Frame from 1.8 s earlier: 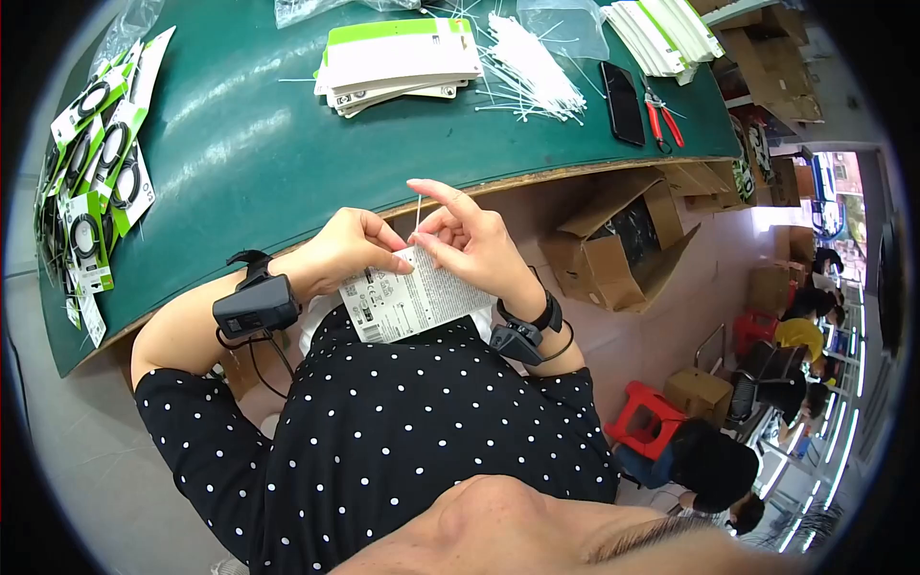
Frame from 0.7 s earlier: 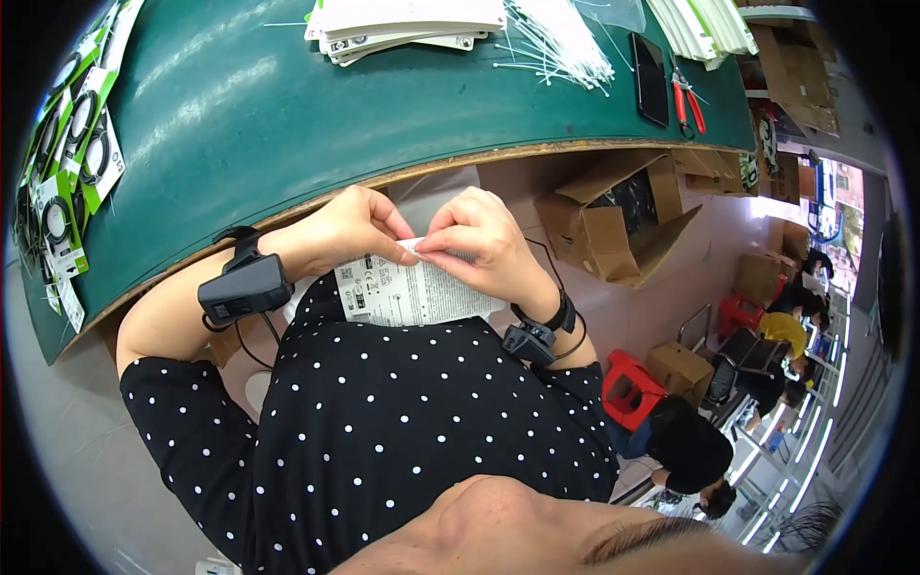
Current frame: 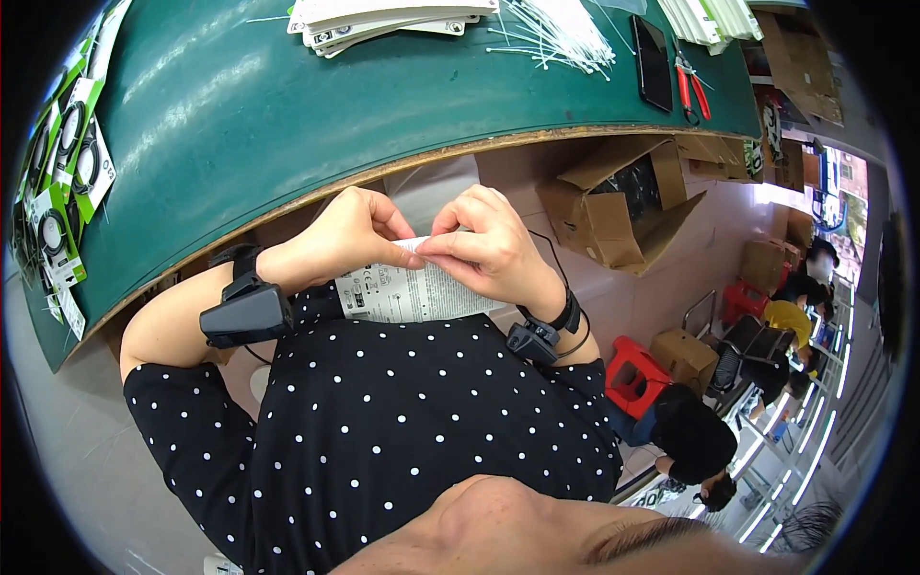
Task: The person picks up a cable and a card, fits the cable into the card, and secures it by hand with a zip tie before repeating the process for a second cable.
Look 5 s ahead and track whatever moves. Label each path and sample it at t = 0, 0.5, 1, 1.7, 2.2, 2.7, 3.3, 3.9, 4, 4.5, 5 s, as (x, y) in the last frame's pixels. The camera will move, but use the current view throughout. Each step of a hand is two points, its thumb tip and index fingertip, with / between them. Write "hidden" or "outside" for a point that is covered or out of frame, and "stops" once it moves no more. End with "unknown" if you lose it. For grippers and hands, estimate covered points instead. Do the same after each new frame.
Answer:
green and white packaging card: (417, 285) (429, 287) (437, 317) (426, 315) (423, 321) (421, 321) (424, 309) (425, 302) (425, 300) (432, 284) (471, 197)
coiled black cable: hidden hidden (408, 276) (402, 291) (403, 295) (400, 291) (405, 273) (405, 268) (405, 268) (414, 262) (416, 172)
white zip tie: hidden hidden (416, 301) (452, 265) (420, 314) (411, 312) (409, 297) (406, 299) (407, 296) (415, 271) (424, 210)
left hand: (418, 267)/(405, 250) (410, 284)/(396, 269) (398, 324)/(403, 315) (388, 326)/(394, 315) (387, 332)/(384, 321) (385, 328)/(384, 316) (388, 305)/(384, 294) (395, 302)/(386, 288) (395, 300)/(387, 287) (396, 287)/(388, 274) (405, 227)/(398, 227)
right hand: (434, 257)/(424, 248) (477, 231)/(468, 218) (434, 304)/(424, 304) (437, 292)/(437, 284) (425, 305)/(429, 297) (427, 309)/(426, 302) (428, 298)/(425, 289) (426, 287)/(424, 281) (425, 281)/(423, 274) (448, 238)/(450, 227) (420, 241)/(425, 227)

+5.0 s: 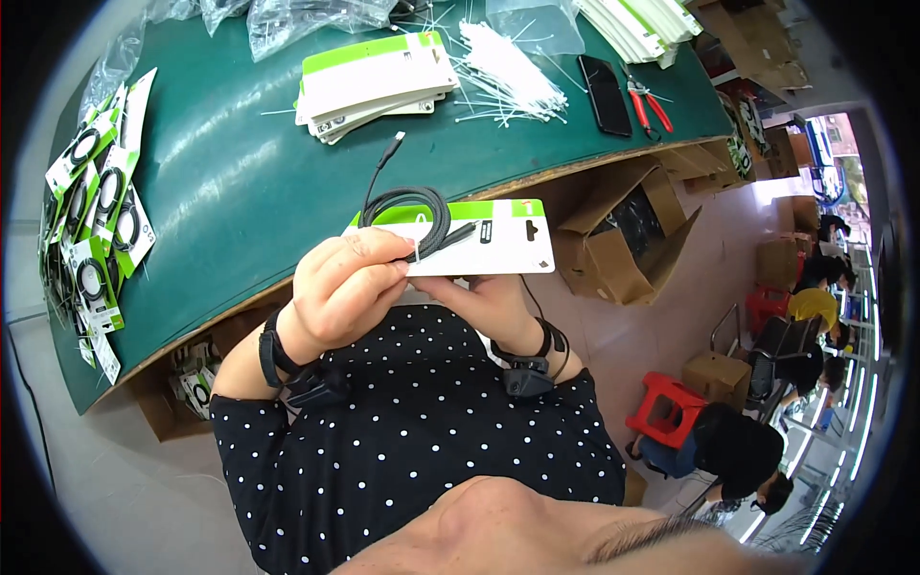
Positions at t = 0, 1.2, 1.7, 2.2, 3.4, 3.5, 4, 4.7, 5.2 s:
green and white packaging card: (448, 239) (421, 241) (412, 233) (385, 221) (383, 224) (382, 225) (385, 227) (383, 233) (381, 225)
coiled black cable: (404, 224) (390, 226) (378, 219) (362, 220) (372, 221) (376, 223) stops
white zip tie: (415, 254) (390, 266) (396, 275) (379, 250) (377, 249) (377, 252) (376, 255) (377, 256) (383, 250)
left hand: (403, 269)/(394, 266) (375, 262)/(380, 242) (371, 258)/(385, 238) (380, 263)/(380, 233) (362, 223)/(366, 200) (352, 212)/(359, 184) (356, 214)/(371, 185) stops
right hand: (417, 281)/(419, 269) (401, 302)/(399, 297) (410, 301)/(400, 271) (442, 230)/(428, 212) (386, 210)/(389, 193) (396, 214)/(398, 197) (389, 211)/(390, 190) (395, 226)/(403, 211) (398, 204)/(398, 188)

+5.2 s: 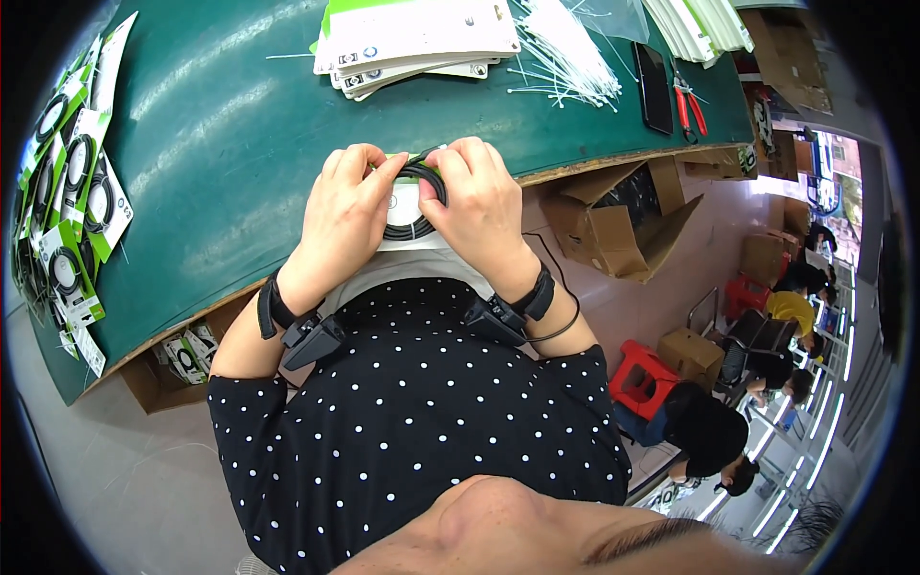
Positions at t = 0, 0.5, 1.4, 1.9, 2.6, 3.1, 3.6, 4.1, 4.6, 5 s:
green and white packaging card: (411, 203) (411, 201) (413, 202) (413, 203) (425, 240) (427, 250) (432, 253) stops
coiled black cable: (410, 201) (411, 201) (409, 201) (404, 200) (410, 246) (411, 262) (413, 269) (418, 263) (420, 263) (425, 269)
white zip tie: (413, 231) (411, 232) (411, 231) (408, 231) (421, 265) hidden hidden hidden hidden hidden
left hand: (378, 190)/(403, 157) (382, 188)/(398, 158) (387, 175)/(396, 153) (389, 184)/(382, 150) (396, 245)/(383, 215) (405, 249)/(400, 228) (406, 252)/(401, 236) (405, 249)/(404, 234) (406, 250)/(404, 236) (401, 267)/(403, 247)

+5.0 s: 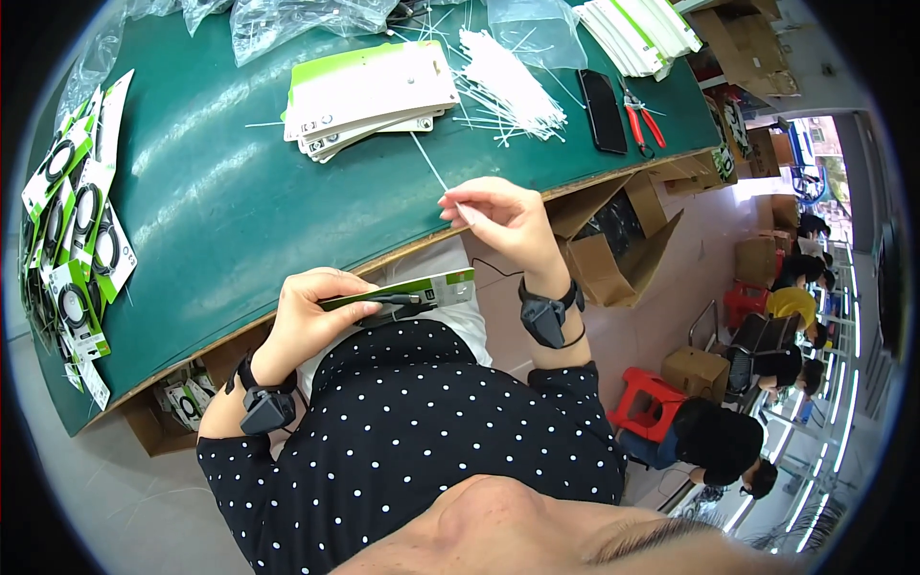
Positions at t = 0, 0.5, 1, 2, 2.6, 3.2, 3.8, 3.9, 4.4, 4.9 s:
green and white packaging card: (400, 298) (409, 308) (410, 323) (404, 311) (421, 316) (420, 315) (415, 308) (415, 301) (409, 307) (424, 353)
white zip tie: hidden (396, 280) (397, 289) (401, 284) (423, 254) (423, 249) hidden hidden hidden (414, 312)
white zip tie: (437, 172) (456, 200) (462, 248) (443, 231) (441, 272) (440, 269) (430, 272) (428, 271) (418, 267) (429, 309)
left hand: (370, 308)/(370, 290) (373, 329)/(379, 310) (371, 342)/(378, 324) (349, 326)/(359, 319) (378, 345)/(392, 340) (377, 344)/(391, 340) (369, 310)/(373, 291) (367, 303)/(370, 282) (364, 308)/(364, 288) (381, 364)/(386, 351)
right hand: (462, 211)/(450, 197) (454, 228)/(446, 216) (449, 269)/(462, 261) (442, 254)/(452, 241) (452, 266)/(456, 267) (451, 259)/(461, 261) (444, 261)/(450, 255) (442, 269)/(449, 257) (441, 265)/(442, 255) (427, 286)/(434, 285)

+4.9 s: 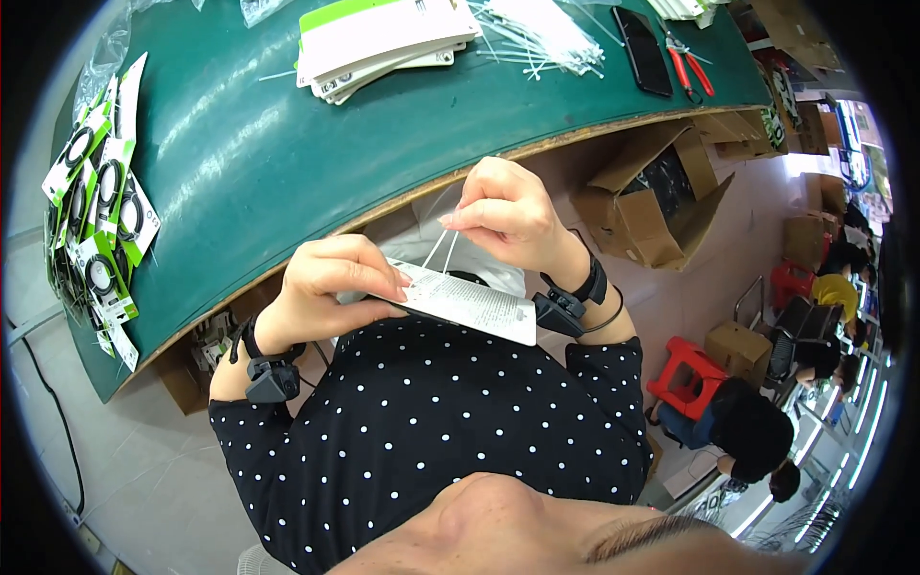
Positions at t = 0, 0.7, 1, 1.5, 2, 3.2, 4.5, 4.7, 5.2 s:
white zip tie: (433, 252) (452, 228) (447, 233) hidden hidden hidden (435, 325) stops
white zip tie: (451, 250) (444, 262) (446, 260) (448, 277) (445, 292) (442, 298) hidden hidden hidden
left hand: (396, 309)/(398, 294) (395, 326)/(395, 319) (395, 320)/(396, 312) (401, 315)/(399, 288) (407, 328)/(408, 306) (409, 321)/(411, 306) (415, 284)/(420, 264) stops
right hand: (449, 226)/(456, 222) (448, 261)/(452, 255) (450, 256)/(458, 250) (460, 264)/(462, 257) (458, 309)/(448, 298) (447, 300)/(438, 293) (459, 293)/(444, 276) (469, 278)/(438, 265) (466, 263)/(448, 251)

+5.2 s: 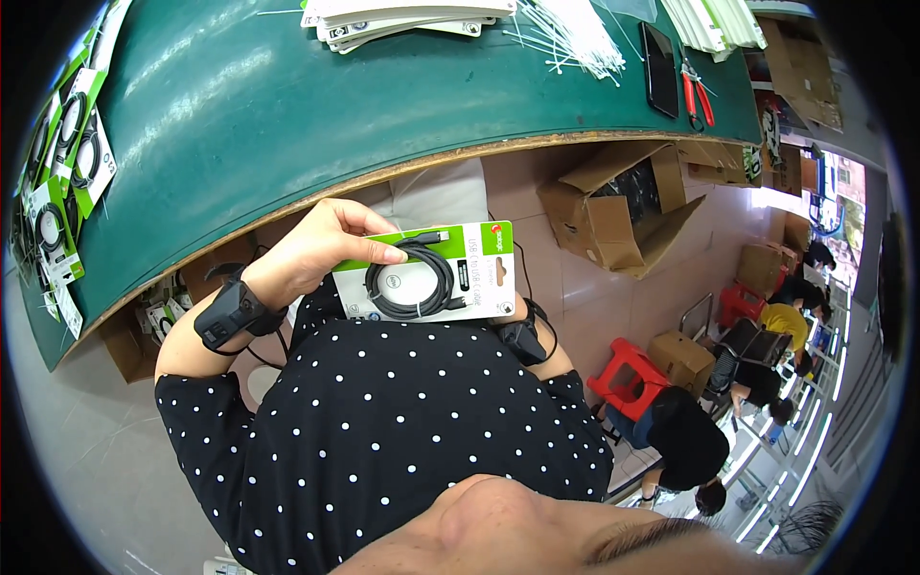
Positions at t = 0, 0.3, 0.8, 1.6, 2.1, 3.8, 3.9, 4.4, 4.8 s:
green and white packaging card: (424, 273) (424, 283) (429, 289) (445, 218) (414, 176) (412, 183) (414, 185) (415, 243) (410, 260)
coiled black cable: (410, 280) (411, 290) (420, 292) (420, 232) hidden hidden hidden (409, 254) (414, 262)
white zip tie: (418, 310) (419, 317) (425, 319) (420, 192) (376, 113) (384, 118) (387, 121) (429, 276) (433, 283)
white zip tie: hidden (401, 231) (415, 246) (424, 271) (410, 254) (409, 246) (418, 251) (412, 215) (406, 226)
left hand: (396, 258)/(398, 242) (398, 265)/(401, 249) (412, 270)/(415, 256) (395, 246)/(400, 221) (375, 219)/(377, 213) (377, 218)/(384, 215) (378, 216)/(383, 214) (394, 225)/(390, 216) (393, 233)/(396, 230)
right hand: (450, 249)/(430, 233) (439, 269)/(417, 250) (425, 240)/(422, 233) (434, 310)/(437, 299) (417, 262)/(421, 249) (423, 266)/(422, 257) (423, 261)/(422, 250) (427, 245)/(425, 234) (415, 228)/(419, 218)

